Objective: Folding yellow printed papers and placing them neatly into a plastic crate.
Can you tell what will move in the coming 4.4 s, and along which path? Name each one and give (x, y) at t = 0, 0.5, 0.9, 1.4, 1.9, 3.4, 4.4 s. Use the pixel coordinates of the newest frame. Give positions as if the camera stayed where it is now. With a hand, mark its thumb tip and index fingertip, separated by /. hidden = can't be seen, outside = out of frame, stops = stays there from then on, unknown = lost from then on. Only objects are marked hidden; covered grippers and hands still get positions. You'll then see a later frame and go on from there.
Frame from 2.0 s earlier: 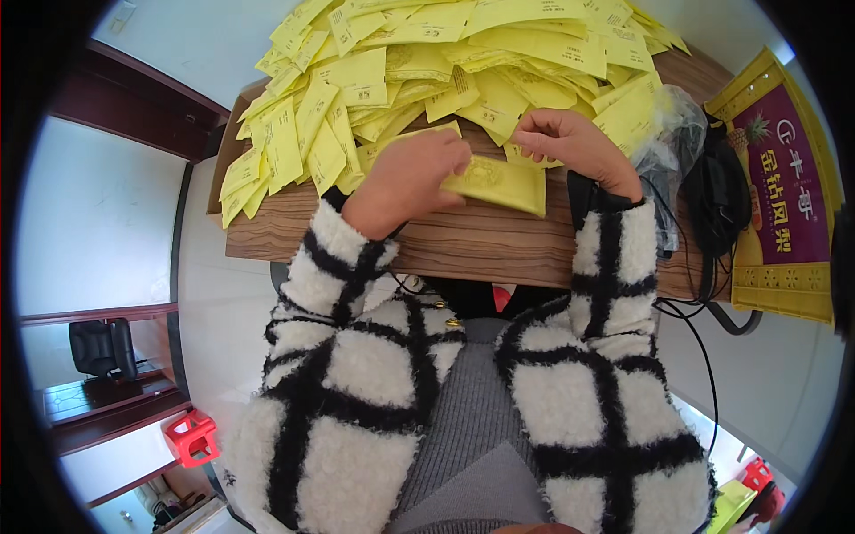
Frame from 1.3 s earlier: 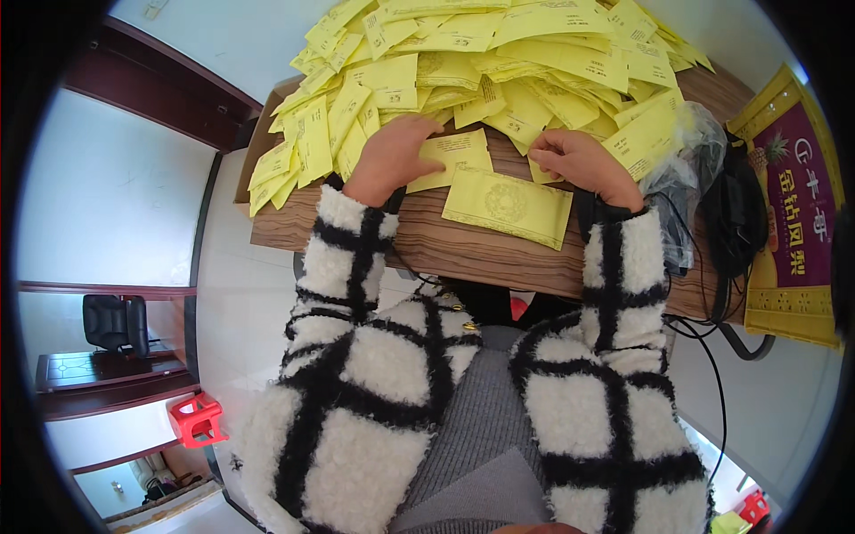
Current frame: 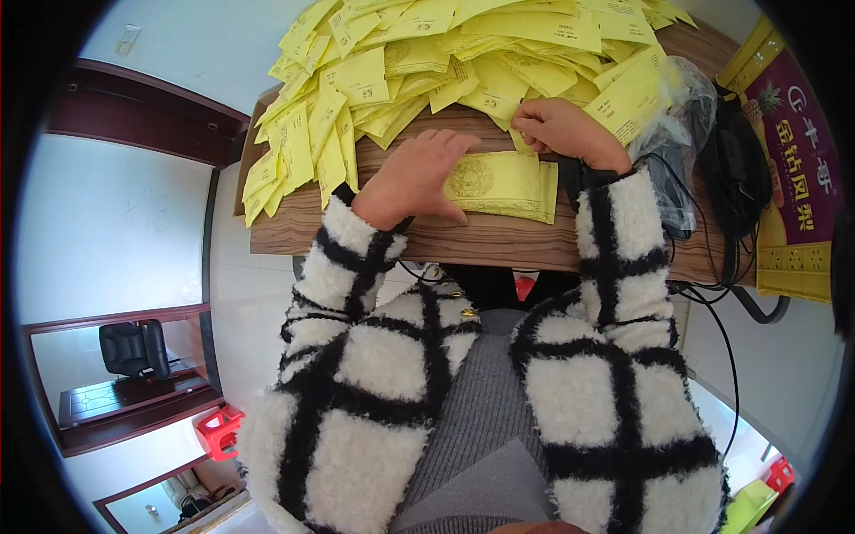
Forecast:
yellow printed paper: (481, 182) (484, 180) (484, 177) (474, 179) (471, 146) (482, 192) (482, 192)
yellow printed paper: hidden hidden hidden hidden hidden (222, 210) (247, 193)
left hand: (459, 207)/(475, 144) (475, 206)/(504, 142) (477, 209)/(500, 139) (481, 174)/(480, 152) (447, 144)/(448, 133) (332, 167)/(315, 142) (262, 220)/(249, 185)
right hand: (516, 124)/(524, 135) (516, 124)/(524, 134) (518, 123)/(525, 132) (521, 122)/(530, 132) (512, 107)/(512, 124) (477, 148)/(485, 155) unknown

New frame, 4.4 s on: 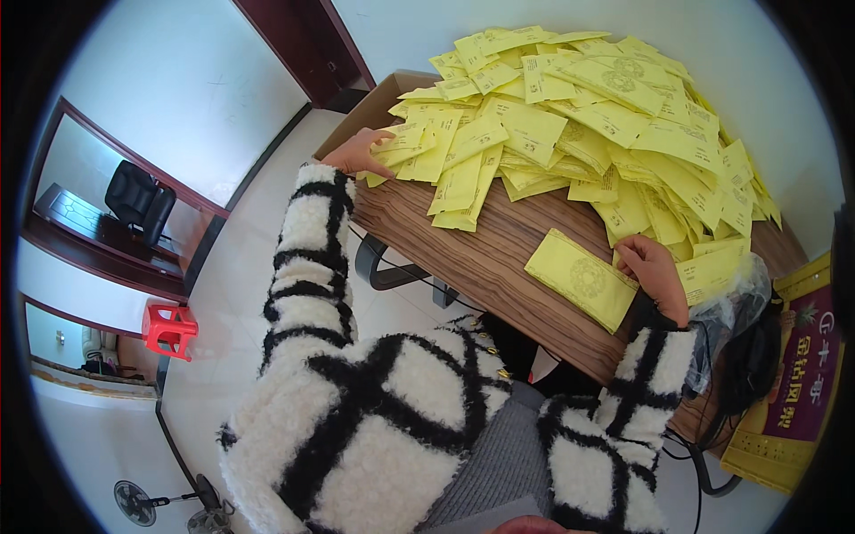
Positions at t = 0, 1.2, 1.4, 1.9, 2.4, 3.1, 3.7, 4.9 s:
yellow printed paper: (391, 144) (439, 100) (510, 142) (600, 245) (603, 274) (583, 273) stops
yellow printed paper: hidden hidden hidden hidden (415, 161) (415, 161) (424, 157) (573, 223)
left hand: (387, 178)/(390, 138) (438, 93)/(441, 90) (518, 126)/(525, 117) (627, 236)/(640, 230) (598, 286)/(635, 254) (564, 287)/(598, 240) (433, 189)/(427, 147) (594, 218)/(593, 219)

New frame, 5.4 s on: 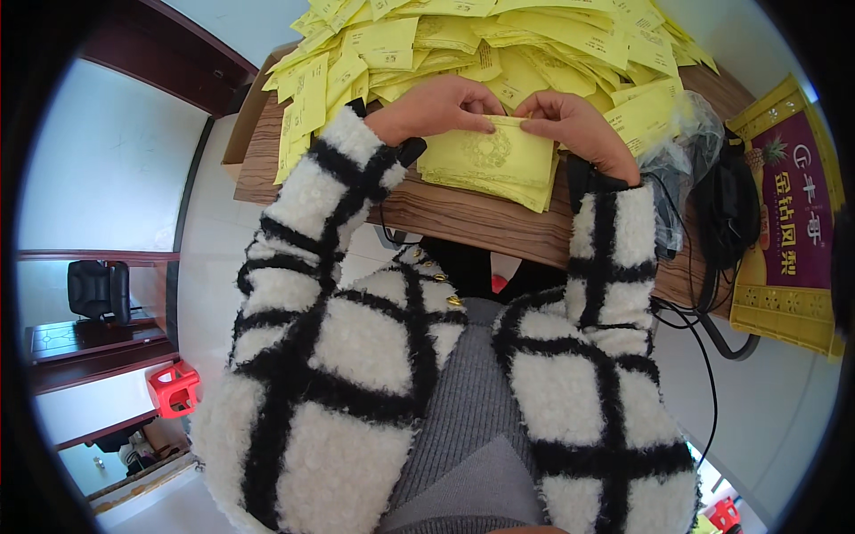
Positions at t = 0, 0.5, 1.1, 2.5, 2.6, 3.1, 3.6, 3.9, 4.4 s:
yellow printed paper: (488, 152) (493, 159) (479, 171) (479, 171) (479, 171) (479, 171) hidden hidden hidden
yellow printed paper: hidden hidden hidden (288, 139) (291, 140) (277, 90) (447, 126) (477, 138) (491, 152)
left hand: (491, 131)/(494, 117) (468, 193)/(498, 125) (446, 203)/(461, 134) (274, 145)/(274, 141) (281, 144)/(278, 139) (232, 111)/(235, 105) (376, 107)/(392, 91) (427, 124)/(425, 128) (471, 191)/(487, 107)
right hand: (522, 125)/(518, 120) (519, 139)/(522, 130) (479, 207)/(470, 144) (446, 172)/(459, 151) (449, 173)/(463, 151) (466, 148)/(479, 138) (525, 89)/(505, 88) (521, 120)/(516, 112) (525, 121)/(537, 128)

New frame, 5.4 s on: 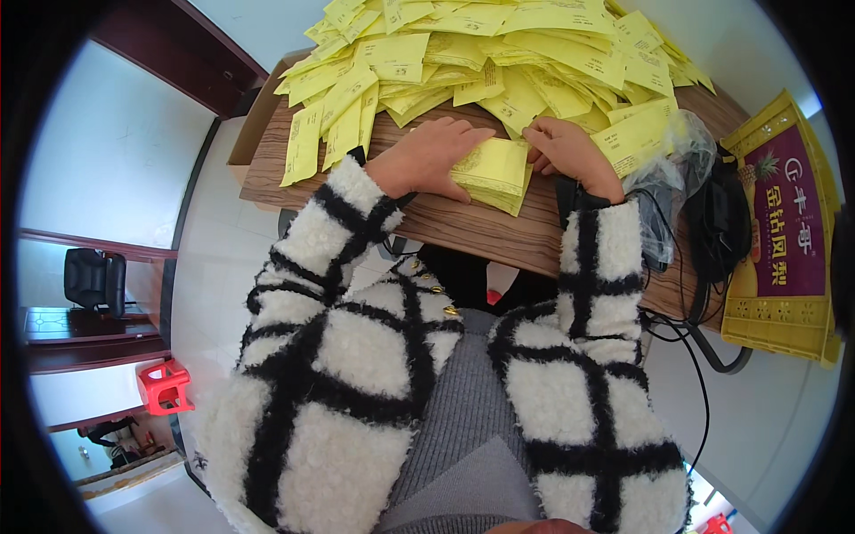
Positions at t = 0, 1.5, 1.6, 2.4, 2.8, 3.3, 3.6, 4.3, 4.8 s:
yellow printed paper: (302, 144) (302, 144) (302, 144) (303, 150) (282, 146) (295, 145) (309, 146) (326, 146) (354, 161)
left hand: (462, 193)/(491, 131) (406, 226)/(403, 148) (401, 228)/(393, 148) (281, 202)/(274, 190) (256, 186)/(249, 184) (238, 192)/(245, 187) (253, 187)/(260, 181) (264, 182)/(270, 177) (290, 166)/(294, 163)
right hand: (524, 131)/(529, 146) (448, 225)/(446, 149) (448, 225)/(446, 149) (410, 270)/(397, 227) (410, 302)/(399, 273) (409, 306)/(401, 276) (409, 305)/(401, 275) (412, 300)/(407, 272) (425, 286)/(432, 265)

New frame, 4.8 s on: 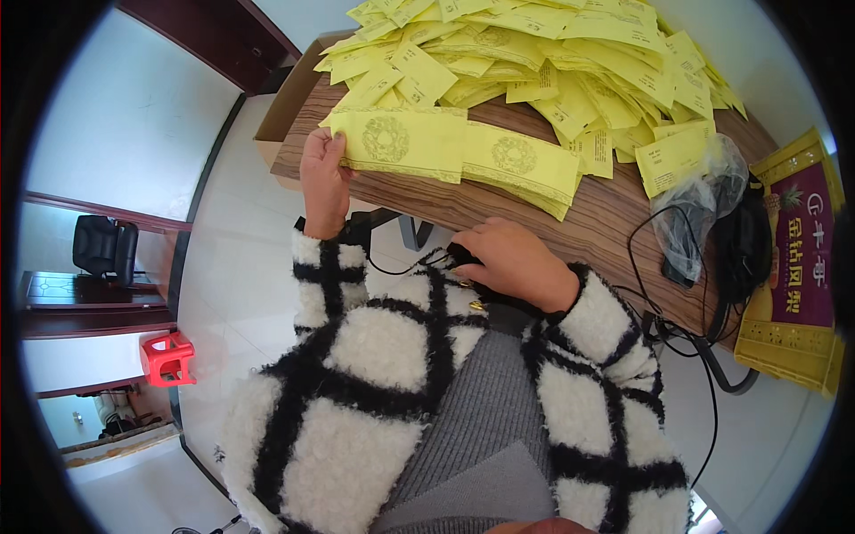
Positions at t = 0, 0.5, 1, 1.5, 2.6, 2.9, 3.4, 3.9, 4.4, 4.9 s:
yellow printed paper: (395, 142) (435, 167) (462, 227) (467, 202) (515, 154) (519, 155) (515, 161) (508, 160) stops
yellow printed paper: (366, 91) (366, 91) (366, 91) (366, 91) (366, 91) (366, 91) (366, 91) (366, 91) (366, 91) (348, 102)
left hand: (334, 134)/(339, 131) (376, 132)/(377, 130) (478, 201)/(476, 193) (469, 186)/(470, 167) (467, 133)/(467, 115) (483, 187)/(519, 112) (472, 185)/(521, 134) (472, 185)/(515, 130) (427, 136)/(418, 89) (356, 123)/(338, 89)
right hand: (463, 273)/(471, 252) (496, 221)/(510, 219) (483, 208)/(495, 180) (498, 204)/(505, 201) (560, 174)/(574, 194) (558, 172)/(591, 161) (532, 213)/(545, 130) (533, 205)/(537, 127) (516, 198)/(540, 133) (582, 130)/(568, 137)

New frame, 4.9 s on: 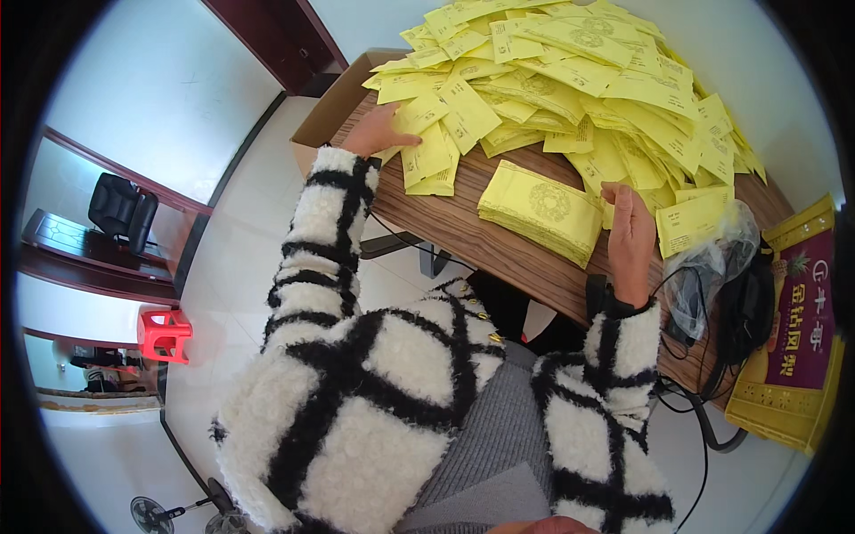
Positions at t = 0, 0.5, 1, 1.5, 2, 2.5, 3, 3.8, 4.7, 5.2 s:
yellow printed paper: (412, 120) (403, 120) (543, 158) (562, 196) (562, 197) (549, 198) (549, 198) (549, 198) (549, 198) hidden
yellow printed paper: (426, 156) (426, 156) (426, 156) (426, 156) (426, 156) (426, 156) (426, 156) (433, 135) (505, 126) (575, 171)
left hand: (418, 142)/(403, 106) (403, 112)/(392, 109) (544, 163)/(541, 153) (568, 218)/(568, 211) (539, 220)/(584, 158) (528, 225)/(558, 175) (497, 196)/(495, 143) (442, 172)/(436, 164) (439, 129)/(445, 125) (518, 147)/(516, 147)
right hand: (625, 188)/(610, 191) (636, 190)/(623, 192) (651, 182)/(630, 185) (613, 188)/(613, 188) (602, 199)/(606, 189) (588, 199)/(591, 188) (582, 202)/(585, 195) (599, 198)/(603, 190) (626, 192)/(625, 190) (618, 186)/(634, 164)

